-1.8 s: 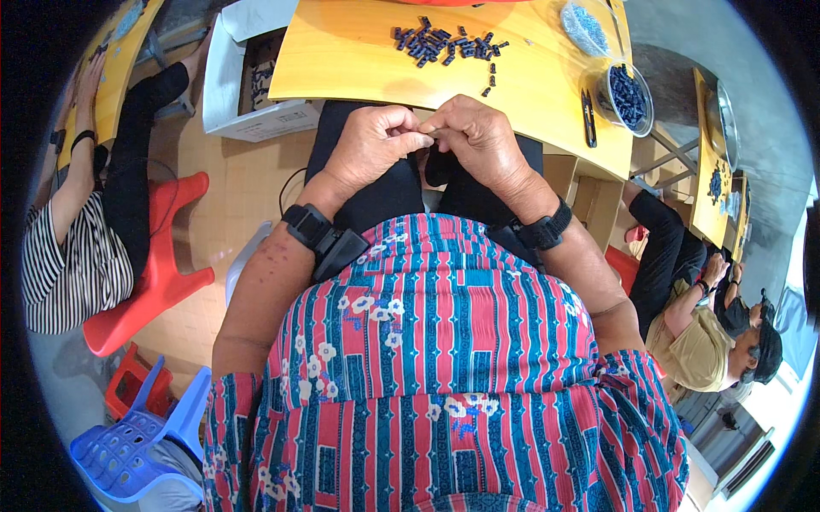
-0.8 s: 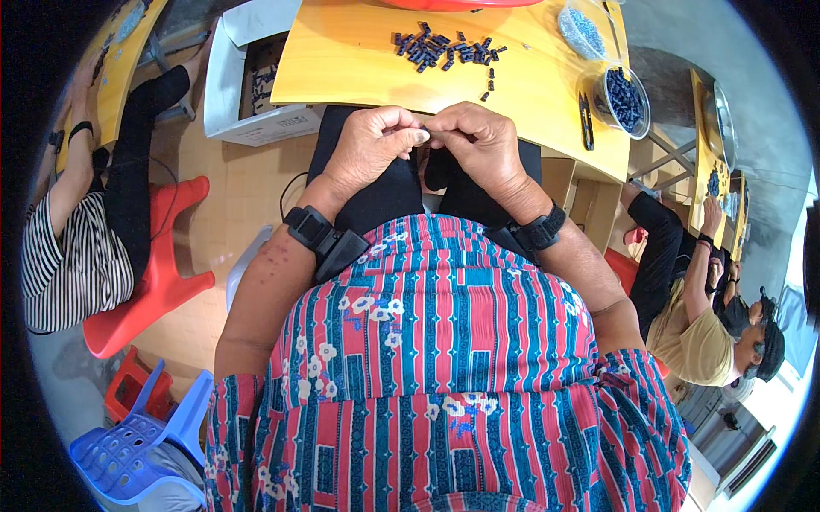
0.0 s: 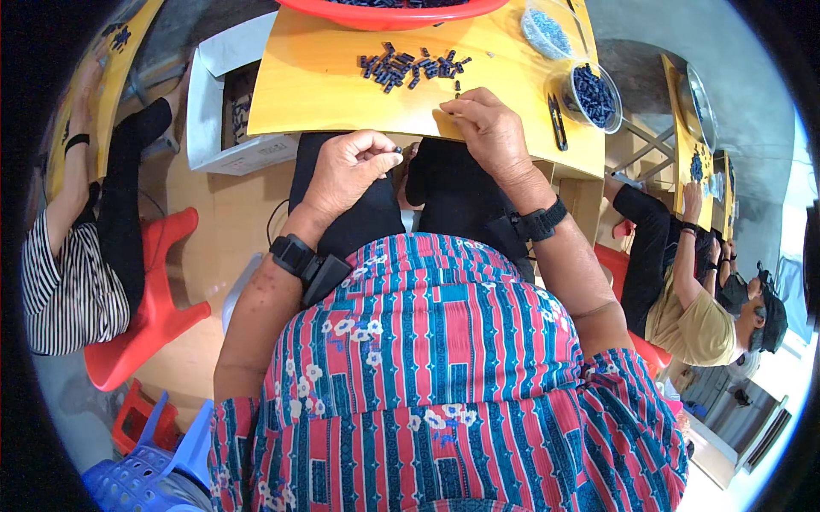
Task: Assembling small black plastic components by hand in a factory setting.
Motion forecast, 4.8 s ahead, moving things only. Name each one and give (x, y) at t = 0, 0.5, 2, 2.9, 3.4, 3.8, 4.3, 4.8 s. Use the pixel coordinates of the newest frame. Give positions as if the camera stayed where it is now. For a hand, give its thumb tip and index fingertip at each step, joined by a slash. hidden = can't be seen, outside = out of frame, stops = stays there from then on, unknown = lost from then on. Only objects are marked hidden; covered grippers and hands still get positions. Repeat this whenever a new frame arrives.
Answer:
right hand: (458, 118)/(452, 109) (462, 121)/(453, 118) (413, 148)/(405, 133) (413, 149)/(402, 140) (408, 152)/(391, 145) (409, 145)/(400, 133) stops

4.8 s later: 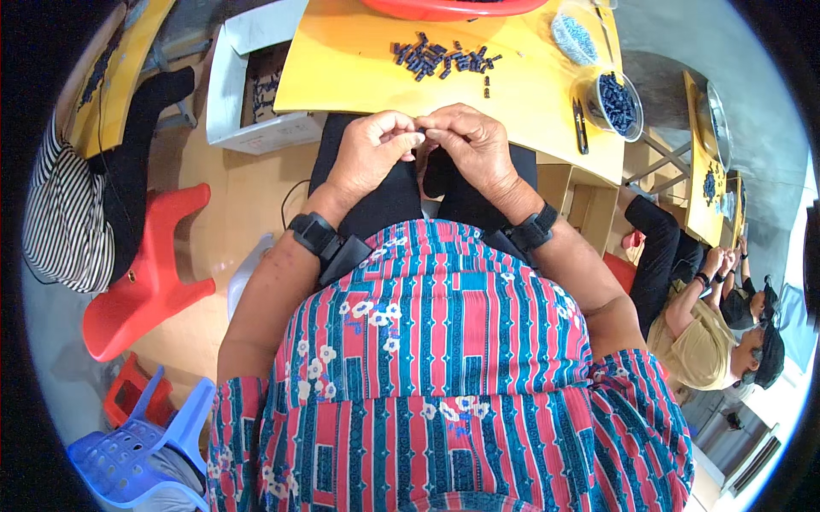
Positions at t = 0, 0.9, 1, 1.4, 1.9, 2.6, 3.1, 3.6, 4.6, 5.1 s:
small black plastic component: (422, 129) (448, 120) (448, 122) hidden hidden (448, 141) (419, 131) hidden hidden hidden
small black plastic component: hidden hidden hidden hidden hidden hidden hidden hidden (483, 80) (503, 114)
left hand: (418, 138)/(419, 136) (443, 128)/(438, 118) (443, 127)/(438, 118) (443, 137)/(439, 128) (444, 159)/(438, 150) (442, 147)/(435, 141) (419, 136)/(410, 131) (396, 161)/(397, 151) (403, 170)/(401, 165) (403, 168)/(402, 163)
right hand: (432, 133)/(423, 122) (460, 109)/(455, 113) (458, 110)/(454, 114) (450, 126)/(450, 126) (447, 149)/(460, 151) (453, 137)/(451, 137) (425, 132)/(421, 129) (576, 93)/(576, 92) (489, 91)/(484, 76) (505, 118)/(499, 113)

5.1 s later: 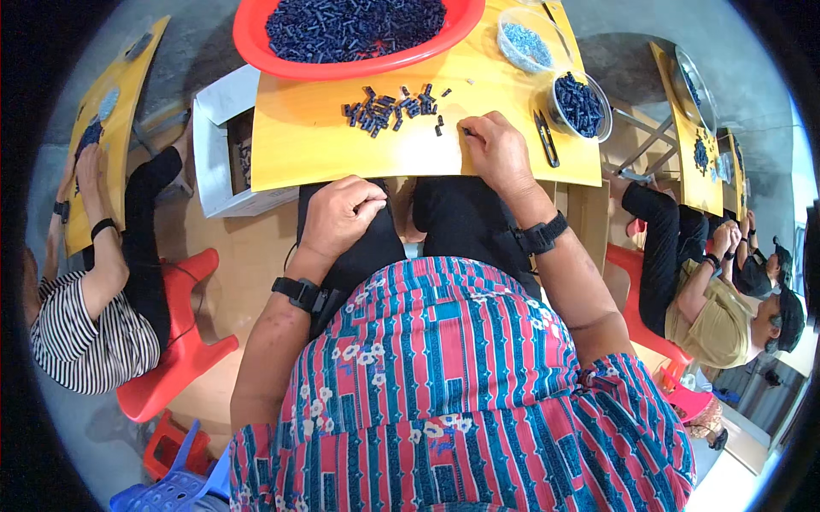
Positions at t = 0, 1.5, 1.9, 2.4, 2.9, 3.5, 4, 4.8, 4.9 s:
small black plastic component: (466, 132) (407, 174) (405, 174) (402, 182) (391, 187) stops
left hand: (379, 203)/(378, 198) (398, 181)/(397, 176) (397, 179)/(397, 169) (400, 190)/(396, 185) (388, 193)/(384, 185) stops
right hand: (469, 136)/(463, 131) (418, 173)/(412, 161) (415, 177)/(411, 169) (417, 176)/(415, 167) (470, 111)/(477, 105) (485, 84)/(481, 80) (490, 86)/(483, 87) (491, 85)/(492, 85) (492, 84)/(494, 85)

